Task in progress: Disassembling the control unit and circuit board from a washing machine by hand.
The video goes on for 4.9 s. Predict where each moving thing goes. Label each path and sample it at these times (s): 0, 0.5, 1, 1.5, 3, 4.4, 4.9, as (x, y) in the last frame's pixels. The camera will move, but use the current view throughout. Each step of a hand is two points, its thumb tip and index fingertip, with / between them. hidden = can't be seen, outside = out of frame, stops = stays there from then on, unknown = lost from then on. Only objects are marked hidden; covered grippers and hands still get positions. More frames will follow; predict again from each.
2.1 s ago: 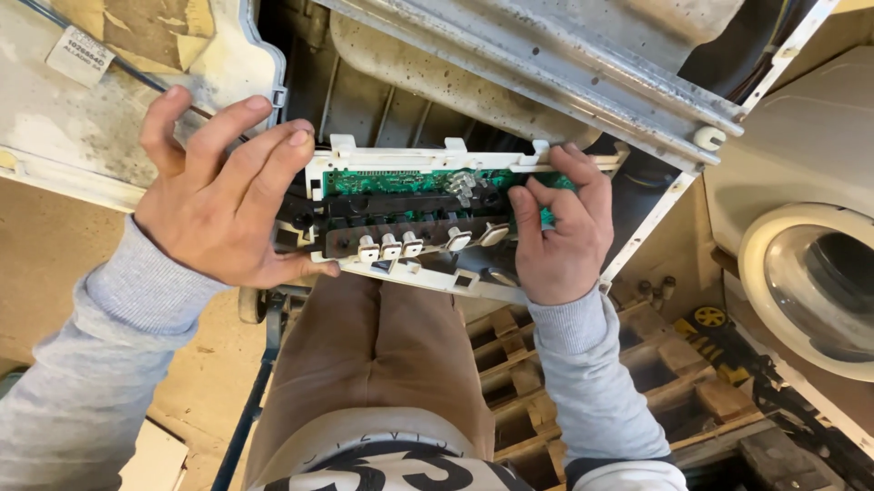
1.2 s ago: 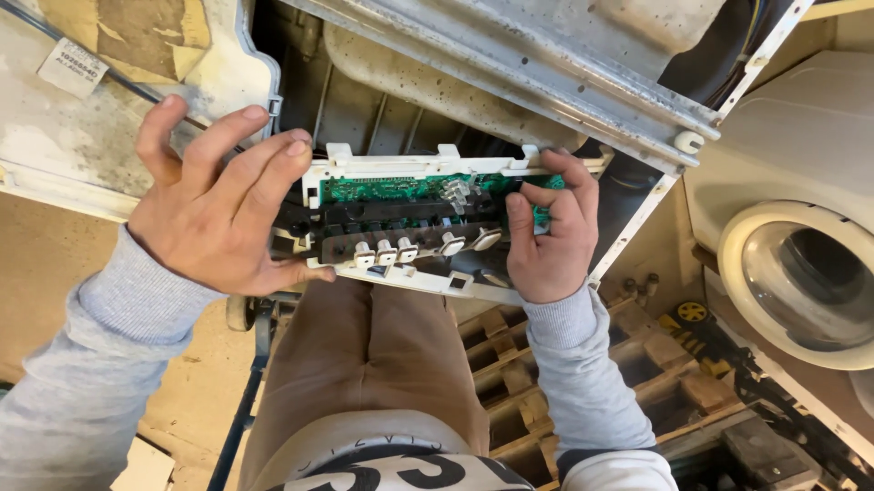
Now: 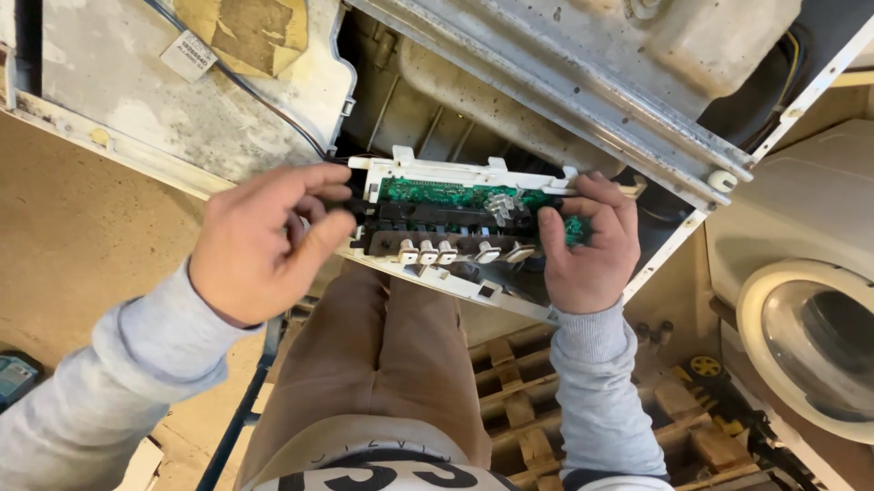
green circuit board in white plastic housing: (474, 202) (476, 200) (475, 197) (476, 194) (480, 213) (501, 202) (509, 197)
black button assembly with white buttons: (451, 233) (452, 229) (450, 229) (453, 230) (595, 38) hidden hidden
left hand: (355, 241)/(342, 168) (372, 182)/(353, 191) (372, 171)/(356, 193) (364, 209)/(341, 208) (360, 267)/(362, 133) (378, 252)/(387, 139) (399, 243)/(404, 146)
right hand: (547, 211)/(563, 209) (542, 208)/(561, 205) (546, 206)/(564, 206) (549, 201)/(567, 204) (737, 20)/(752, 19) (589, 302)/(586, 300) (580, 283)/(581, 286)

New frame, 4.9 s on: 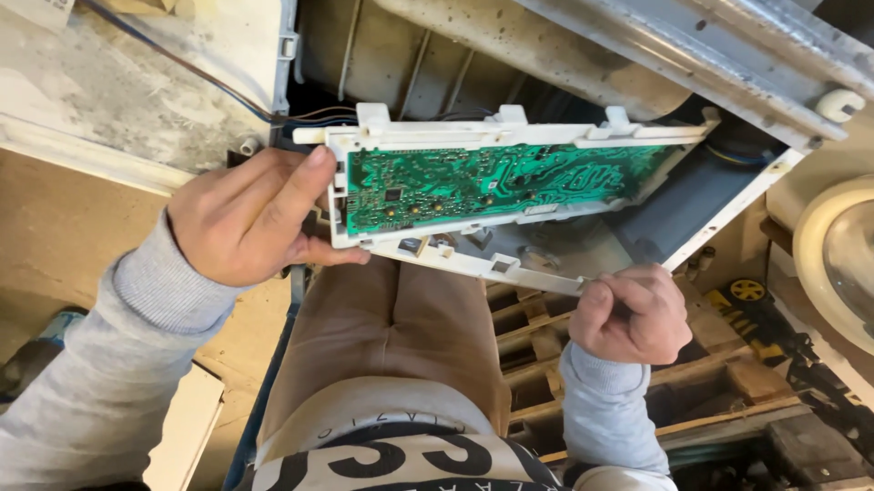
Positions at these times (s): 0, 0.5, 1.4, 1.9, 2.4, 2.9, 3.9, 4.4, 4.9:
green circuit board in white plastic housing: (498, 181) (500, 178) (498, 171) (500, 167) (500, 166) (503, 168) (498, 160) (501, 162) (503, 169)
left hand: (364, 245)/(324, 140) (357, 242)/(317, 131) (363, 235)/(315, 91) (365, 234)/(329, 76) (364, 233)/(324, 83) (363, 232)/(333, 71) (355, 234)/(333, 70) (357, 229)/(316, 76) (360, 238)/(311, 80)
right hand: (606, 272)/(607, 274) (593, 271)/(596, 274) (591, 275)/(594, 280) (592, 281)/(596, 285) (582, 283)/(591, 290) (584, 278)/(594, 286) (573, 279)/(588, 287) stops

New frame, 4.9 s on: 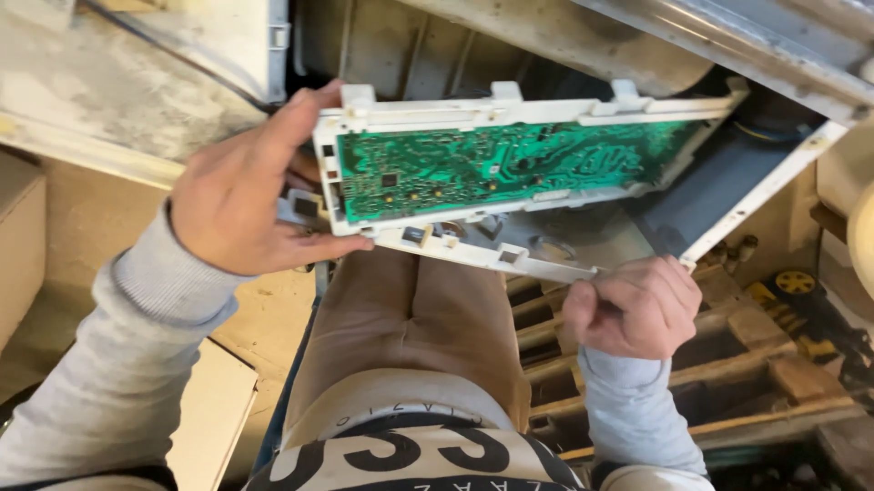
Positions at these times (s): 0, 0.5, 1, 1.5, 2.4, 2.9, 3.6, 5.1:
green circuit board in white plastic housing: (505, 164) (507, 166) (506, 162) (505, 160) (509, 157) (510, 155) (508, 147) (487, 149)
left hand: (366, 236)/(299, 82) (366, 239)/(301, 92) (369, 236)/(307, 92) (370, 232)/(309, 91) (371, 229)/(315, 79) (372, 227)/(319, 78) (367, 228)/(318, 57) (355, 222)/(293, 78)
right hand: (588, 270)/(601, 287) (496, 274)/(552, 192) (496, 272)/(546, 188) (497, 270)/(544, 184) (501, 270)/(544, 179) (502, 270)/(542, 184) (505, 259)/(541, 209) (549, 210)/(539, 185)

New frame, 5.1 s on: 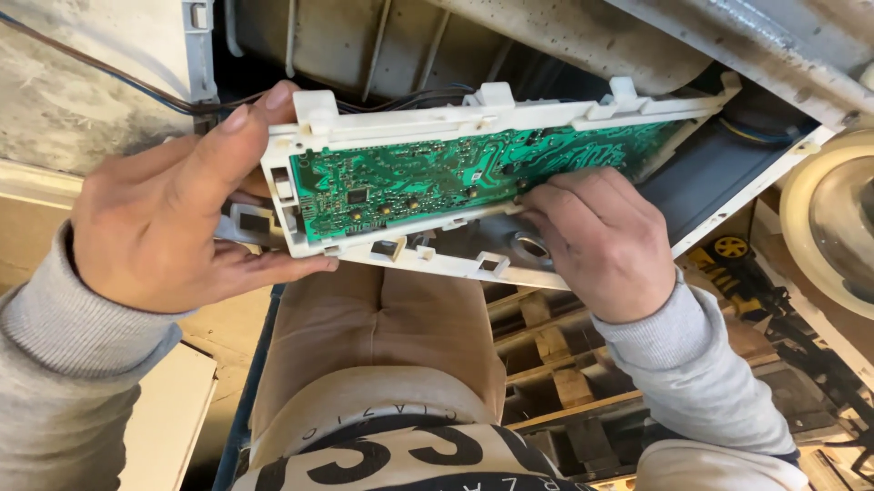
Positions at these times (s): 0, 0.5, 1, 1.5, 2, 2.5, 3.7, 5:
green circuit board in white plastic housing: (488, 170) (485, 170) (476, 165) (487, 172) (493, 172) (484, 186) (483, 305) (448, 369)
left hand: (330, 248)/(248, 99) (329, 253)/(247, 111) (322, 248)/(239, 101) (306, 245)/(284, 134) (312, 251)/(259, 120) (308, 259)/(236, 140) (230, 393)/(250, 393) (217, 443)/outside
right hand: (539, 217)/(533, 194) (538, 217)/(530, 198) (591, 232)/(605, 229) (583, 232)/(604, 226) (547, 218)/(561, 199) (556, 284)/(577, 282) (495, 280)/(473, 251) (388, 122)/(406, 89)

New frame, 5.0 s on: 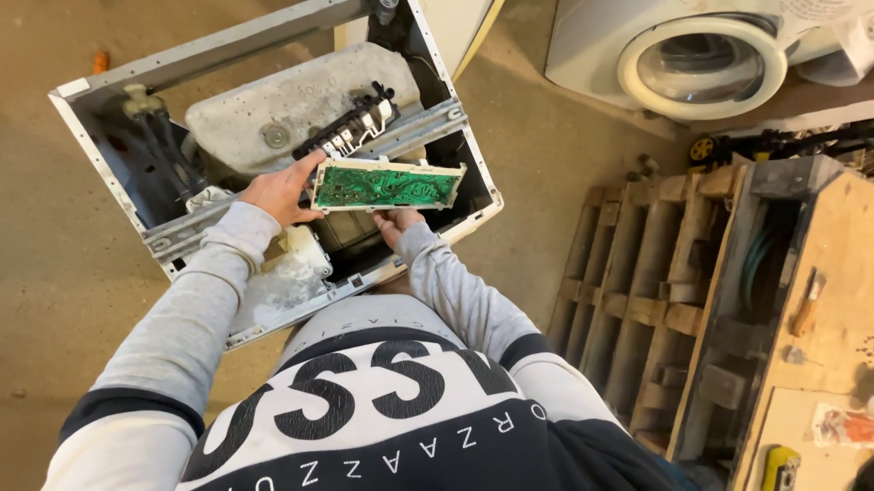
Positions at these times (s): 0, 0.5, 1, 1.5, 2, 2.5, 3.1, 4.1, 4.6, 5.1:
green circuit board in white plastic housing: (388, 187) (382, 186) (378, 184) (376, 167) (375, 151) stops
small white wire connector: hidden hidden hidden (412, 206) (403, 195) (409, 182) (413, 184) (413, 185) (413, 184) (412, 178)
left hand: (321, 219)/(321, 153) (315, 212)/(315, 151) (314, 212)/(315, 149) (311, 199)/(302, 149) (398, 190)/(396, 180) (399, 174)/(400, 167) (398, 171)/(403, 162) (404, 160)/(403, 153) (400, 166)/(403, 157) (400, 170)/(400, 160)
right hand: (387, 207)/(389, 193) (392, 208)/(385, 203) (399, 223)/(408, 218) (413, 210)/(411, 200) (406, 192)/(404, 183) (422, 174)/(429, 154) (423, 187)/(416, 164) (428, 196)/(417, 174) (423, 189)/(417, 171) (427, 173)/(428, 156)

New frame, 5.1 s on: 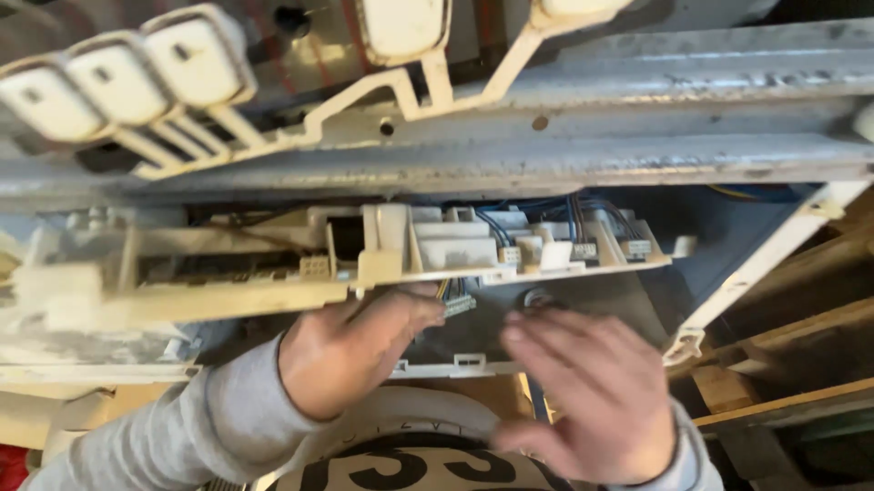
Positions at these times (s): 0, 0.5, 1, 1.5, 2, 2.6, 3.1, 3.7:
green circuit board in white plastic housing: (369, 273) (362, 297) (373, 302) (375, 304) (387, 261) (409, 282) (401, 301) (396, 302)
small white wire connector: (459, 306) (473, 337) (474, 321) hidden hidden hidden hidden hidden
left hand: (425, 322)/(430, 309) (451, 353)/(455, 337) (448, 340)/(451, 319) (422, 364)/(419, 319) (247, 304)/(149, 311) (261, 317)/(168, 372) (277, 361)/(213, 399) (277, 366)/(225, 374)
right hand: (477, 420)/(509, 317) (506, 338)/(561, 285) (515, 337)/(551, 311) (506, 347)/(545, 329) (512, 352)/(544, 333) (546, 324)/(601, 292) (522, 299)/(561, 244) (467, 306)/(499, 265)

